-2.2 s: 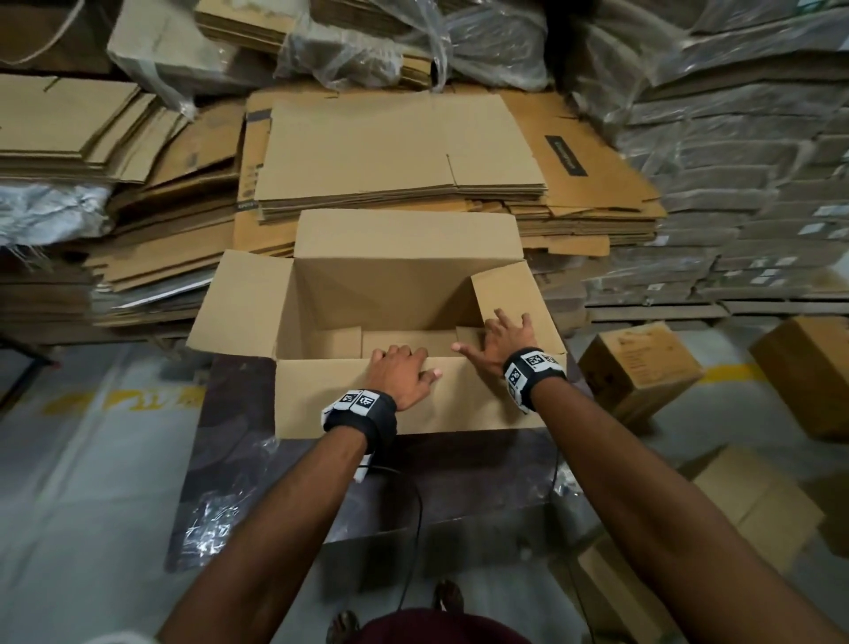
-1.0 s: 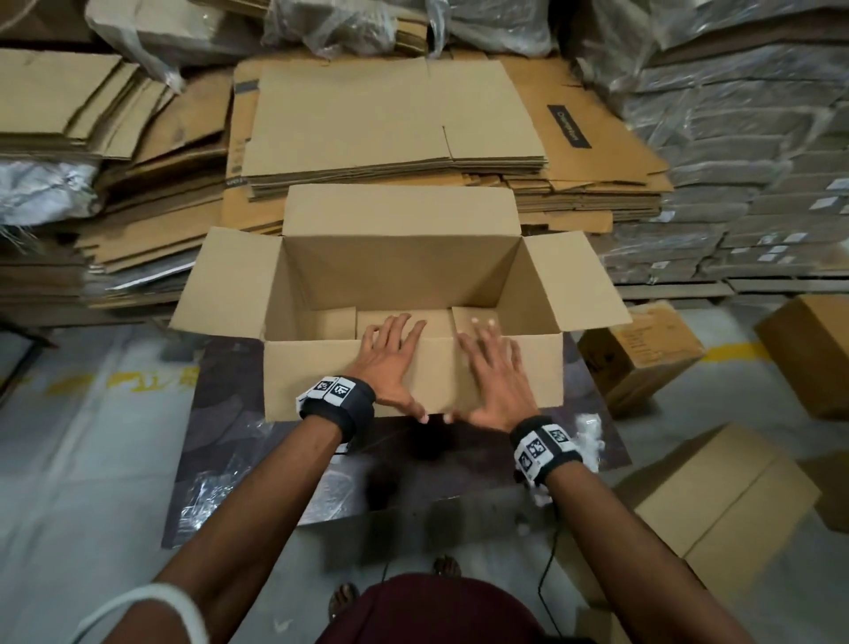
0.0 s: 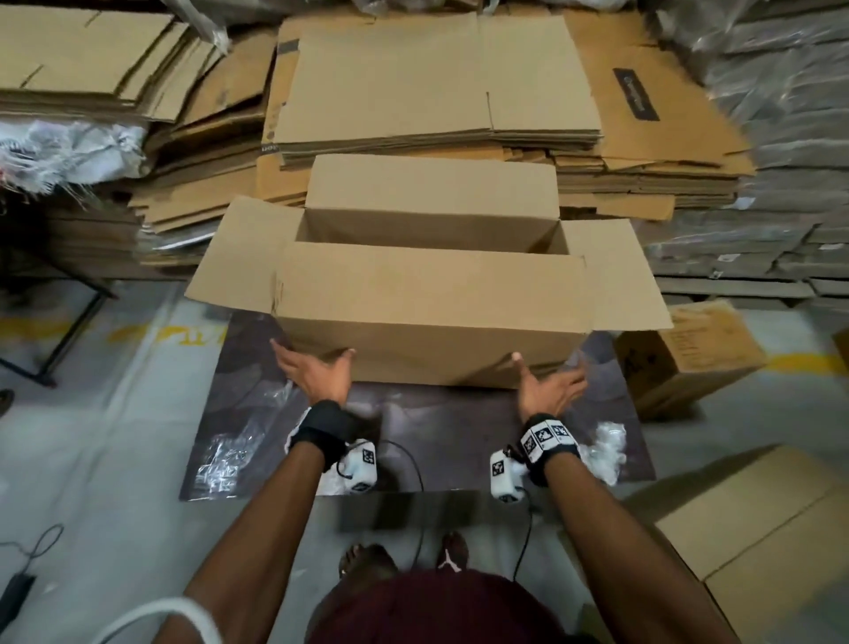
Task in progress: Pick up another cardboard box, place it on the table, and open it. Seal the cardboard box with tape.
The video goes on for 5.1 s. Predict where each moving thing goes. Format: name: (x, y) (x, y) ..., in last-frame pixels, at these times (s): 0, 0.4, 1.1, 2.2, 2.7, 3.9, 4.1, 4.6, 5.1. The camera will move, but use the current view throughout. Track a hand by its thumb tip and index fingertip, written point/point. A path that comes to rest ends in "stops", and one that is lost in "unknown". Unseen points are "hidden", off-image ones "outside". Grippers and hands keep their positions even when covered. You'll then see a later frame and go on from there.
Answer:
plain brown cardboard box: (428, 285) (424, 279) (415, 291) (409, 239) (421, 298) (460, 299) stops
strip of clear packing tape: hidden hidden hidden (328, 157) (328, 157) (328, 157) (328, 157) (298, 220) (296, 223)
left hand: (353, 352)/(277, 341) (351, 357)/(279, 337) (321, 294)/(290, 262) (286, 176)/(247, 149) (318, 257)/(299, 236) (364, 346)/(356, 325) (369, 344)/(360, 332) (357, 344)/(363, 333) (351, 306)/(352, 314)
right hand: (511, 353)/(573, 367) (503, 345)/(577, 341) (505, 305)/(541, 261) (527, 212)/(556, 165) (508, 260)/(516, 213) (387, 309)/(385, 292) stops

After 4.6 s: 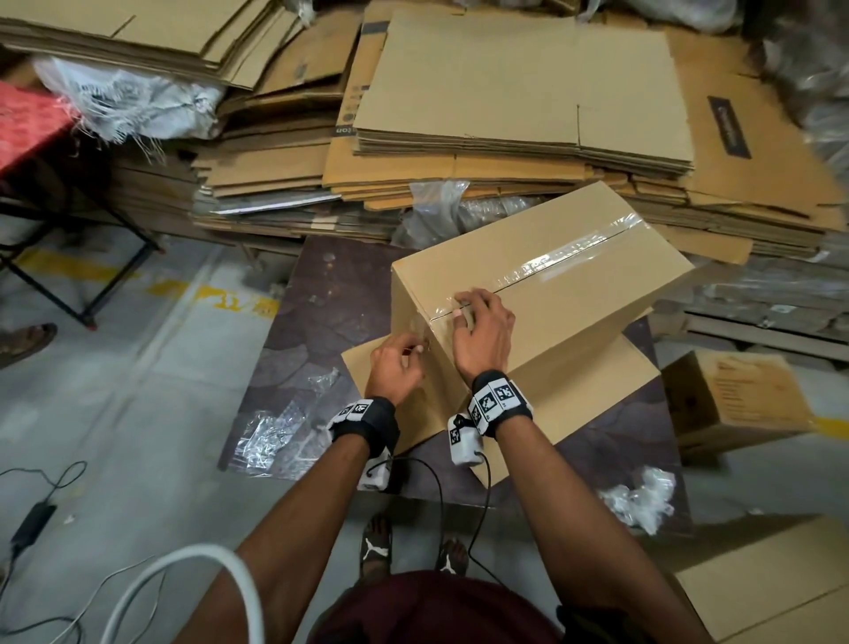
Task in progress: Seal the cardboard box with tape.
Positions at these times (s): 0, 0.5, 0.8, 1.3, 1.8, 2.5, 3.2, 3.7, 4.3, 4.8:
strip of clear packing tape: (528, 271) (532, 276) (545, 281) (547, 284) (530, 282) (535, 312) (542, 330) (527, 322) (549, 299) (547, 303)
left hand: (416, 347)/(423, 337) (418, 310)/(418, 317) (416, 318)/(417, 319) (419, 303)/(419, 319) (401, 357)/(407, 358) (411, 327)/(418, 334) (460, 341)/(427, 288) (441, 329)/(417, 288) (413, 319)/(413, 287) (468, 353)/(436, 292)
right hand: (460, 314)/(457, 299) (455, 317)/(456, 301) (457, 319)/(457, 300) (456, 319)/(457, 299) (457, 318)/(456, 300) (441, 333)/(430, 298) (465, 301)/(456, 306) (454, 294)/(448, 298) (484, 274)/(479, 278) (476, 297)/(461, 286)

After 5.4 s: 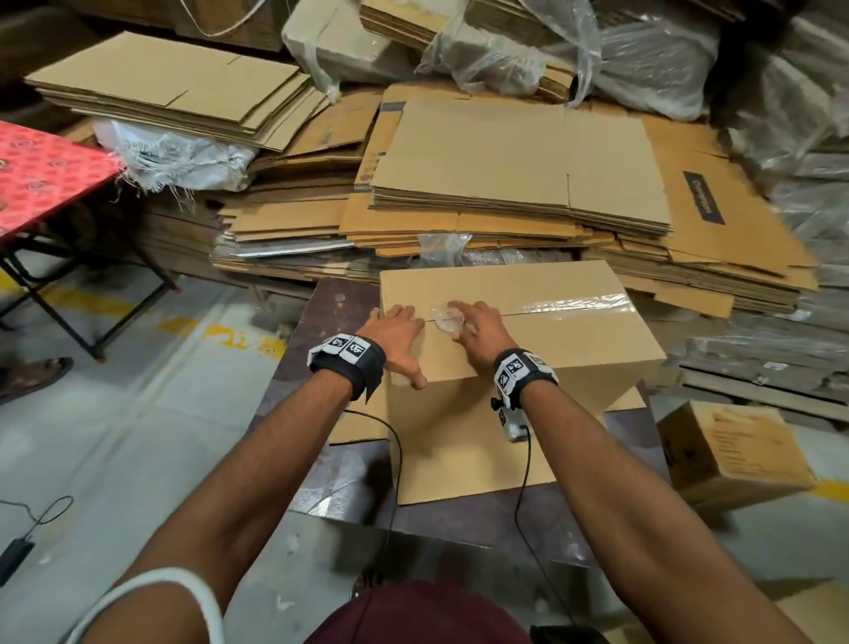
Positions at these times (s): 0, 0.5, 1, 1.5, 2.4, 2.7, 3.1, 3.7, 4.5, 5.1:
plain brown cardboard box: (504, 372) (495, 373) (496, 372) (486, 367) (481, 361) (492, 360) (495, 358) (470, 347) (443, 335) (439, 332)
strip of clear packing tape: (511, 311) (517, 316) (521, 318) (522, 312) (551, 314) (545, 314) (569, 284) (559, 310) (589, 330) (575, 329)
left hand: (423, 385)/(419, 321) (387, 372)/(400, 311) (430, 367)/(430, 311) (432, 375)/(442, 317) (477, 369)/(476, 317) (500, 376)/(488, 326) (501, 377)/(505, 310) (504, 356)/(504, 293) (479, 358)/(498, 305) (573, 367)/(554, 308)
right hand: (460, 333)/(450, 306) (467, 284)/(463, 297) (468, 320)/(476, 296) (477, 305)/(475, 302) (538, 321)/(527, 305) (536, 318)/(527, 307) (569, 291)/(564, 273) (556, 315)/(551, 299) (598, 332)/(590, 325) (570, 333)/(569, 333)

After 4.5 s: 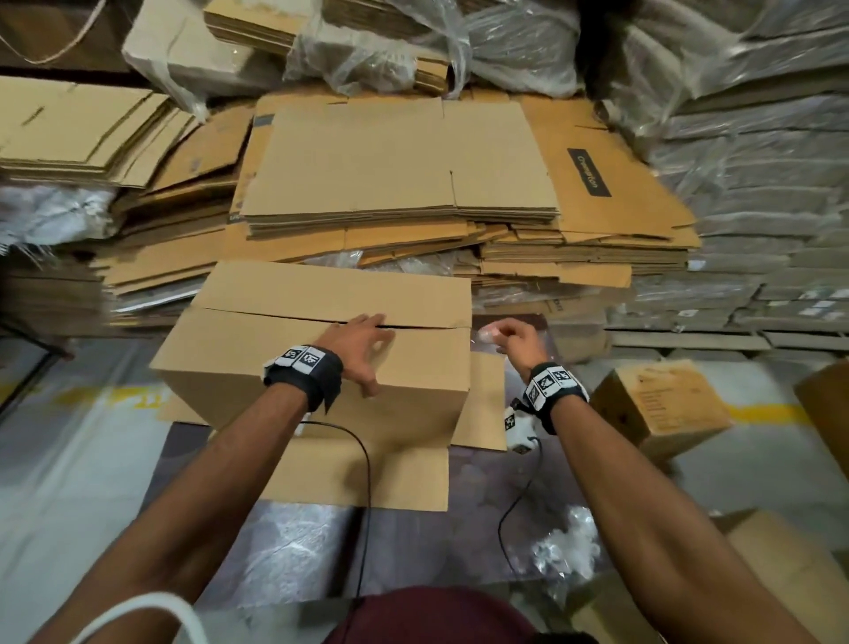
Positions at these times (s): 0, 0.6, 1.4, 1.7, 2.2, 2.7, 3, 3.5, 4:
plain brown cardboard box: (332, 376) (325, 374) (337, 365) (325, 368) (307, 387) (285, 411) (269, 429) (264, 426) (314, 400)
strip of clear packing tape: (486, 337) (472, 339) (507, 424) (547, 502) (564, 549) hidden hidden hidden hidden
left hand: (374, 394)/(389, 328) (473, 382)/(447, 321) (461, 395)/(453, 335) (463, 398)/(445, 352) (446, 429)/(436, 381) (406, 463)/(405, 413) (343, 500)/(356, 441) (335, 498)/(339, 441) (395, 447)/(390, 404)
right hand: (495, 337)/(486, 331) (467, 345)/(468, 344) (496, 430)/(505, 407) (544, 510)/(549, 492) (573, 555)/(568, 522) (488, 494)/(485, 472) (394, 457)/(405, 423) (425, 379)/(419, 357) (449, 363)/(458, 354)

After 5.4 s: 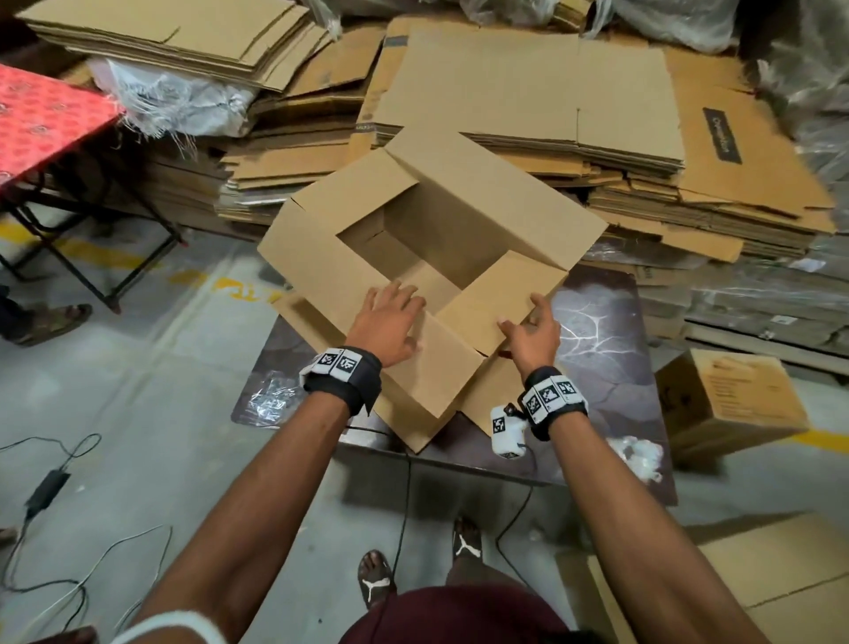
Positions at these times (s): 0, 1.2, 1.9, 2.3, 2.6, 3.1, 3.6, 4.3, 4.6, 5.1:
plain brown cardboard box: (424, 279) (416, 263) (503, 248) (502, 249) (469, 239) (456, 242) (465, 244) (491, 237) (486, 246) (490, 244)
left hand: (419, 345)/(421, 304) (457, 318)/(450, 300) (508, 276)/(520, 260) (433, 247)/(416, 256) (364, 233)/(347, 186) (374, 247)/(346, 232) (375, 246)/(350, 241) (412, 262)/(404, 242) (395, 279)/(350, 259) (389, 229)/(353, 200)
right hand: (505, 320)/(534, 296) (553, 296)/(565, 293) (562, 288)/(567, 263) (444, 279)/(451, 254) (438, 293)/(454, 252) (421, 281)/(454, 252) (417, 325)/(457, 249) (518, 268)/(523, 249) (556, 303)/(606, 311) (579, 268)/(641, 258)

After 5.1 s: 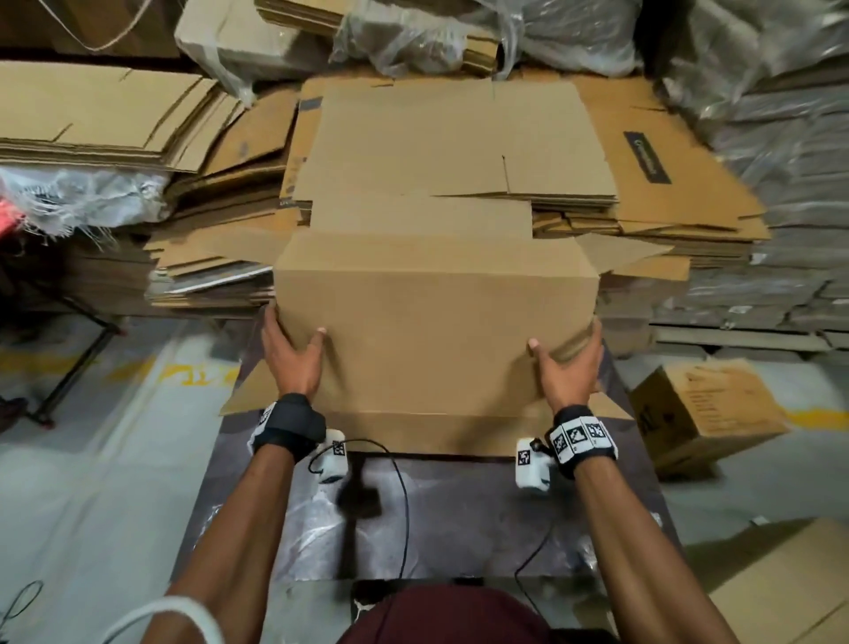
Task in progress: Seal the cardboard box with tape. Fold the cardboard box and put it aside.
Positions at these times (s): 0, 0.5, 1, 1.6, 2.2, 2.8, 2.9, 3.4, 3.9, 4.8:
plain brown cardboard box: (435, 332) (438, 366) (422, 364) (401, 358) (361, 379) (374, 404) (375, 404) (381, 413) (387, 413) (423, 369)
left hand: (322, 332)/(275, 307) (353, 307)/(334, 273) (423, 398)/(421, 352) (384, 470)/(400, 382) (304, 494)/(321, 456) (333, 506)/(332, 474) (334, 505)/(333, 474) (327, 496)/(336, 480) (322, 423)/(320, 398) (274, 277)/(262, 262)
right hand: (534, 342)/(596, 321) (532, 325)/(567, 293) (519, 344)/(541, 329) (463, 476)/(480, 380) (389, 494)/(382, 446) (382, 545)/(391, 486) (383, 551)/(391, 488) (443, 532)/(426, 481) (463, 411)/(456, 387) (516, 276)/(522, 251)

